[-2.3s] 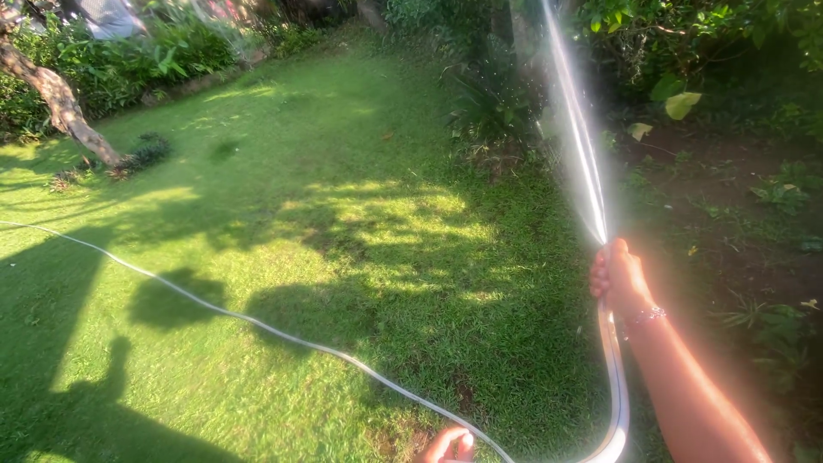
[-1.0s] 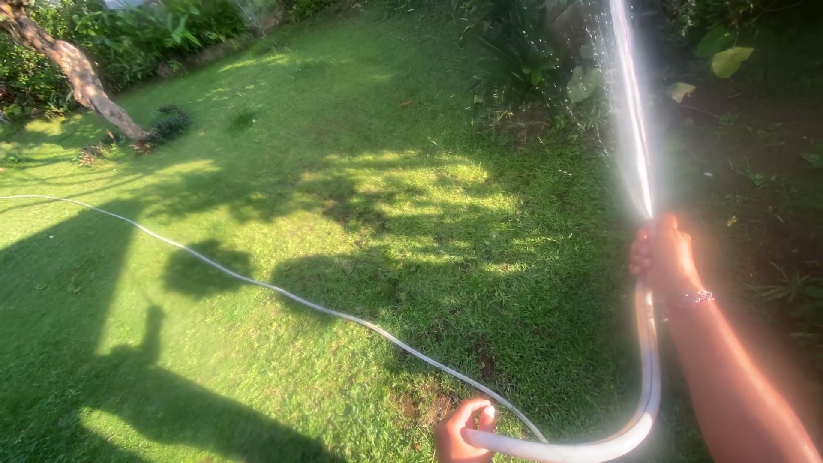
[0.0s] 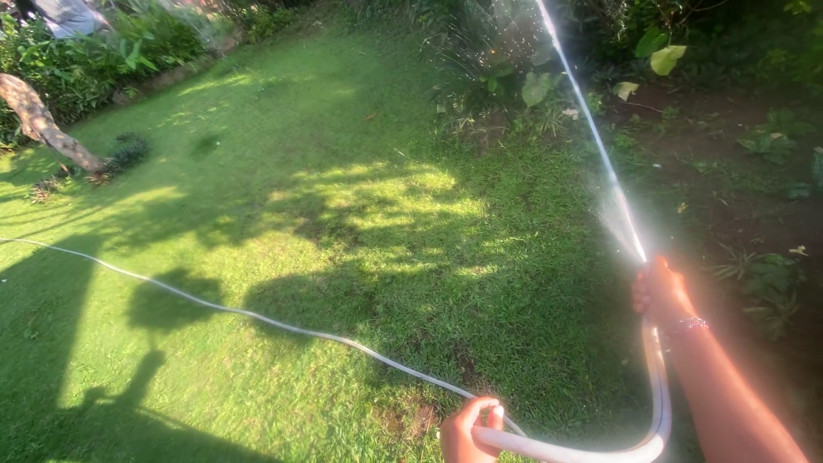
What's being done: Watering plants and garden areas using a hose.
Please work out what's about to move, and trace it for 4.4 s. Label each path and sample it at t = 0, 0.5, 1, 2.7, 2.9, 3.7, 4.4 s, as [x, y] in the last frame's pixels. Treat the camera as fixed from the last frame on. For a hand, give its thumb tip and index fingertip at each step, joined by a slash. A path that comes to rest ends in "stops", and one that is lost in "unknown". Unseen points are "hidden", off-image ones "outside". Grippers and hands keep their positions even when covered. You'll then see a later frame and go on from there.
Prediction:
white garden hose: [656, 440] [678, 447] [689, 460] outside outside outside outside
left hand: [498, 408]/[496, 407] [515, 399]/[514, 396] [522, 399]/[519, 393] unknown
right hand: [650, 261]/[644, 278] [689, 286]/[675, 305] [736, 278]/[717, 295] outside outside outside outside

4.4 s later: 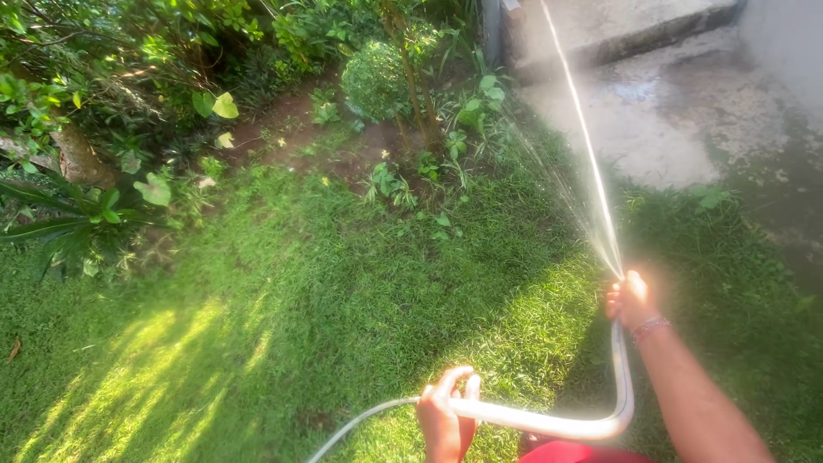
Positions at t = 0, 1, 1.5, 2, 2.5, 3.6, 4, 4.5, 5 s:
white garden hose: [612, 424] [602, 425] [510, 432] [390, 457] outside [165, 398] [60, 462] outside outside
left hand: [473, 381]/[471, 374] [460, 390]/[457, 381] [370, 432]/[365, 427] outside outside unknown
right hand: [630, 272]/[617, 285] [621, 263]/[612, 277] [484, 276]/[482, 294] [352, 342]/[357, 361] [290, 378]/[293, 392] [102, 339]/[103, 354] outside outside [35, 381]/[33, 401]

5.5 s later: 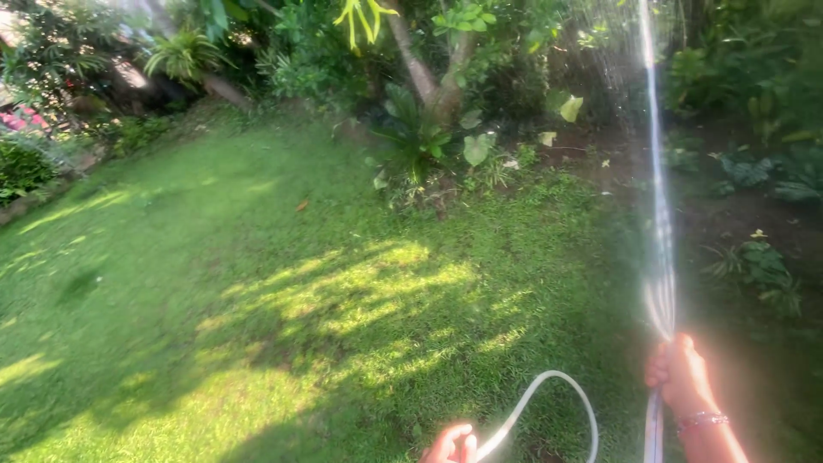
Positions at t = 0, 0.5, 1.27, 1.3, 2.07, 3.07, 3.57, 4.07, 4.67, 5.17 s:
white garden hose: [653, 435] outside [549, 457] [540, 451] [402, 357] [312, 257] [252, 237] [235, 214] [211, 199] [167, 181]
left hand: [468, 433]/[462, 426] [505, 444]/[499, 428] [424, 419]/[419, 407] [419, 416]/[414, 405] [313, 363]/[307, 353] unknown
right hand: [675, 335]/[664, 352] [638, 384]/[637, 399] [535, 368]/[532, 380] [528, 365]/[525, 378] [417, 299]/[409, 310] [317, 206]/[309, 213] [287, 197]/[282, 199] [261, 174]/[256, 178] [243, 180]/[237, 182] [213, 172]/[206, 173]

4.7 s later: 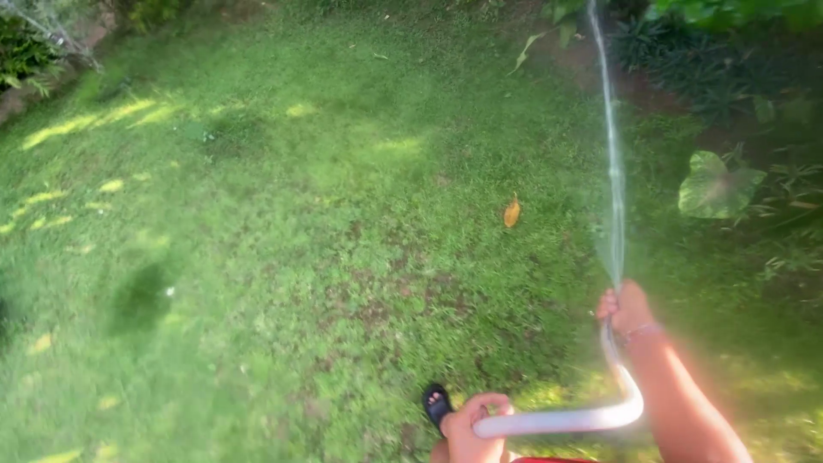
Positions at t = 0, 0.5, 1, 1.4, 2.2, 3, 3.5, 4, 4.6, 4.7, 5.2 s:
white garden hose: [625, 412] [423, 281] [369, 198] [325, 159] [275, 145] [285, 182] [283, 204] [260, 187] [259, 187] [256, 187] [259, 205]
left hand: [506, 413]/[501, 406] [317, 244]/[304, 229] [294, 190]/[289, 179] [256, 163]/[250, 155] [228, 110]/[227, 102] [262, 104]/[265, 97] [269, 119]/[273, 110] [251, 106]/[255, 98] [252, 104]/[256, 98] [254, 105]/[258, 98] [267, 119]/[273, 112]
right hand: [622, 289]/[614, 298] [476, 212]/[467, 217] [421, 149]/[411, 153] [387, 124]/[378, 125] [355, 131]/[346, 131] [390, 194]/[380, 191] [386, 231]/[377, 230] [360, 191]/[349, 193] [355, 199]/[346, 200] [353, 205]/[346, 204] [360, 247]/[353, 242]

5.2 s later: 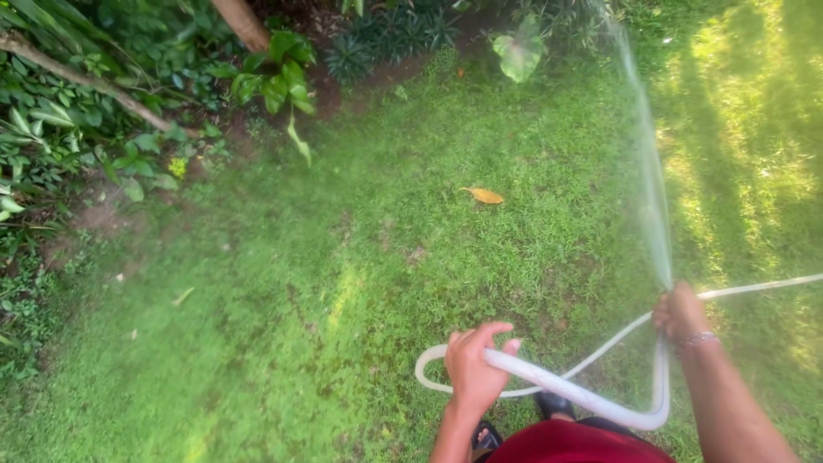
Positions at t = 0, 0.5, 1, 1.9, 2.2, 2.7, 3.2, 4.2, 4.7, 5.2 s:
white garden hose: [647, 421] [642, 349] [637, 343] [647, 377] [637, 385] [648, 373] [652, 391] [645, 363] [651, 362] [632, 370]
left hand: [518, 346]/[509, 331] [487, 336]/[477, 322] [489, 329]/[477, 311] [501, 333]/[488, 321] [496, 338]/[485, 327] [514, 340]/[502, 325] [524, 340]/[512, 326] [525, 335]/[512, 322] [524, 336]/[512, 323] [506, 340]/[492, 324]
right hand: [674, 284]/[666, 292] [708, 190]/[688, 203] [764, 133]/[741, 150] [655, 198]/[646, 217] [619, 221]/[614, 240] [691, 219]/[678, 232] [656, 263]/[648, 274] [745, 214]/[730, 222] [760, 215]/[743, 221] [677, 225]/[663, 238]

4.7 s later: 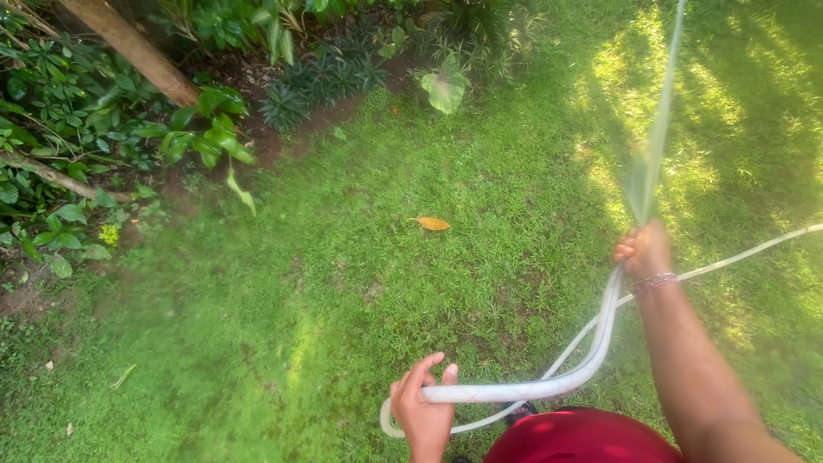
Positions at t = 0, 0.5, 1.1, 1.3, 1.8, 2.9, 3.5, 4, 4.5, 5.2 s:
white garden hose: [579, 377] [566, 387] [530, 398] [505, 406] [398, 458] [279, 369] [275, 329] [283, 338] [283, 325] [300, 312]
left hand: [457, 373]/[443, 361] [441, 379]/[425, 365] [395, 446]/[378, 443] outside outside outside [196, 440]/[189, 442] [192, 448]/[186, 446] [186, 417]/[179, 414] [194, 400]/[187, 398]
right hand: [651, 220]/[638, 228] [588, 236]/[579, 251] [447, 275]/[452, 292] [411, 294]/[417, 308] [309, 358]/[314, 370] [223, 319]/[231, 328] [232, 280]/[238, 287] [241, 289]/[241, 293] [236, 279]/[237, 281] [265, 253]/[268, 261]

